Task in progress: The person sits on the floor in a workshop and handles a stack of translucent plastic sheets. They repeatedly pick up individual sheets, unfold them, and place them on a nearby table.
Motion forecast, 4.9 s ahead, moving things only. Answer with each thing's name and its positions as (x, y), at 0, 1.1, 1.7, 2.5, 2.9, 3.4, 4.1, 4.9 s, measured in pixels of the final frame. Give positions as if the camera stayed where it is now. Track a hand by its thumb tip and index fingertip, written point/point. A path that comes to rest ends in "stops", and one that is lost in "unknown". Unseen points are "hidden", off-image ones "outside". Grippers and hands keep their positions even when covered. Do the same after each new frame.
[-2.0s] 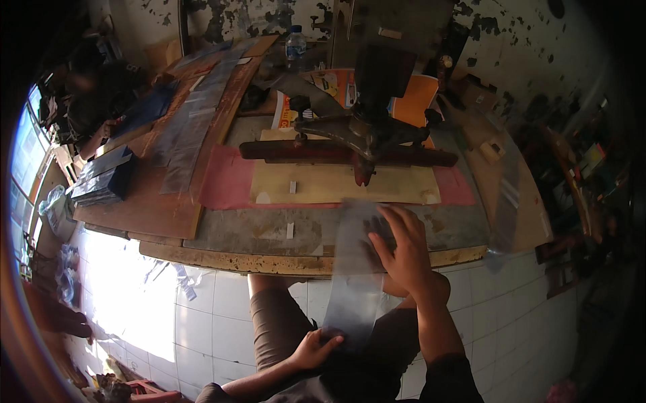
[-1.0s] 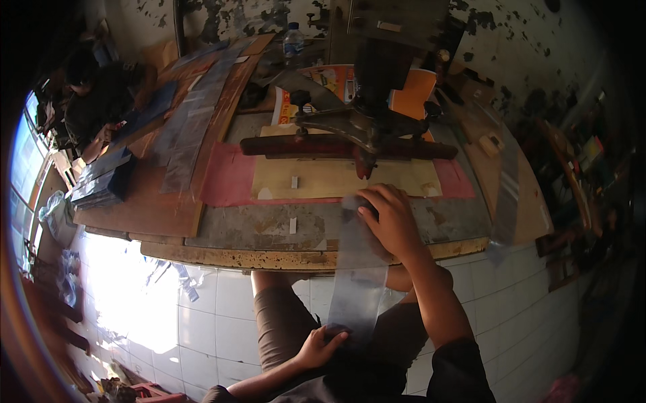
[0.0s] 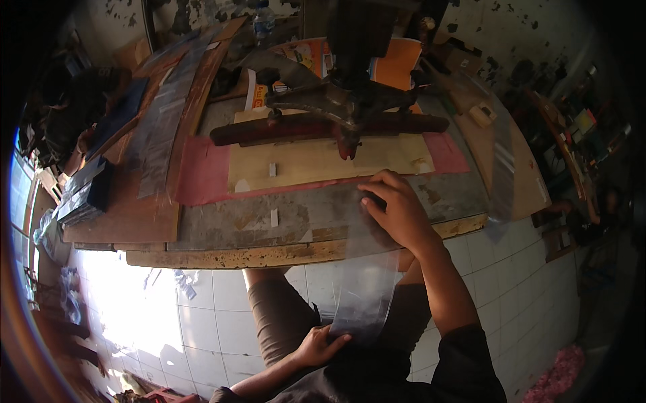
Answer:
right hand: (366, 202)/(364, 189) (365, 200)/(367, 194) (364, 199)/(366, 192) (365, 198)/(367, 194) (364, 198)/(366, 194) (364, 199)/(365, 194) (363, 199)/(365, 193) (377, 218)/(376, 212)

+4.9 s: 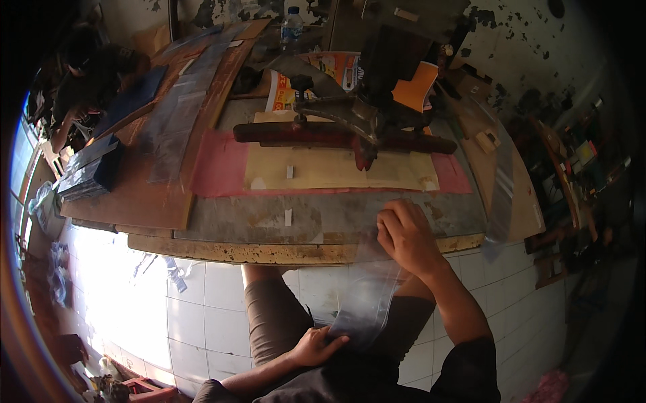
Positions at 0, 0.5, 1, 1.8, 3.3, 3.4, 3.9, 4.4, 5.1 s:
stack of translucent plastic sheets: (369, 284) (378, 332) (368, 338) (373, 342) (370, 328) (374, 330) (372, 313) (368, 315) (361, 306)
left hand: (346, 342)/(339, 333) (355, 367)/(348, 353) (358, 356)/(348, 348) (362, 367)/(345, 358) (361, 352)/(352, 342) (366, 353)/(359, 341) (363, 332)/(349, 327) (361, 329)/(347, 325) (353, 317)/(345, 312)
right hand: (384, 227)/(384, 222) (403, 247)/(404, 238) (390, 281)/(390, 279) (403, 285)/(403, 279) (421, 263)/(417, 255) (439, 250)/(436, 244) (409, 259)/(412, 253) (405, 289)/(407, 288) (373, 284)/(371, 282)

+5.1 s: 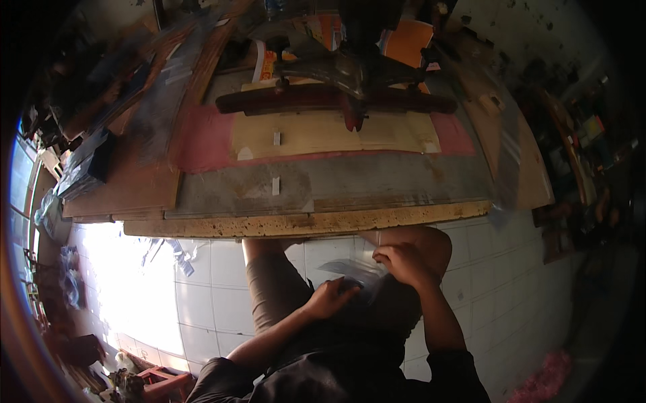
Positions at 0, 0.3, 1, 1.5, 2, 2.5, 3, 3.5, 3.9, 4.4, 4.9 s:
stack of translucent plastic sheets: (363, 279) (361, 274) (346, 268) (344, 264) (350, 274) (355, 288) (348, 277) (352, 275) (350, 271) (353, 268) (358, 264)
left hand: (355, 291)/(348, 286) (354, 283)/(350, 280) (345, 275)/(319, 238) (347, 280)/(351, 262) (339, 282)/(347, 276) (337, 301)/(348, 303) (333, 289)/(338, 296) (348, 268)/(325, 234) (347, 263)/(341, 253) (349, 266)/(345, 253) (349, 285)/(332, 243)
right hand: (374, 256)/(373, 253) (377, 263)/(378, 266) (359, 290)/(358, 286) (343, 306)/(342, 301) (367, 270)/(377, 245) (391, 246)/(391, 246) (372, 255)/(374, 249) (368, 330)/(363, 319) (363, 359)/(352, 354) (357, 283)/(358, 268) (367, 269)/(370, 256)

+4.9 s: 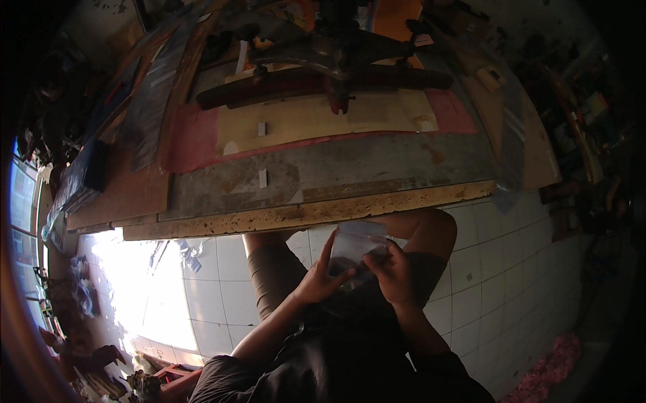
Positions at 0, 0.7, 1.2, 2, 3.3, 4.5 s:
stack of translucent plastic sheets: (358, 252) (349, 256) (341, 254) (319, 254) stops
single clear plastic sheet: hidden (348, 305) (326, 192) (304, 187) (301, 185) (301, 181)
left hand: (351, 273)/(331, 231) (344, 259)/(333, 225) (335, 270)/(334, 262) (320, 274)/(318, 263) (320, 272)/(317, 261) (320, 267)/(318, 257)
right hand: (367, 257)/(370, 243) (346, 347)/(344, 336) (322, 151)/(339, 138) (293, 156)/(295, 126) (291, 154)/(295, 122) (355, 215)/(359, 184)

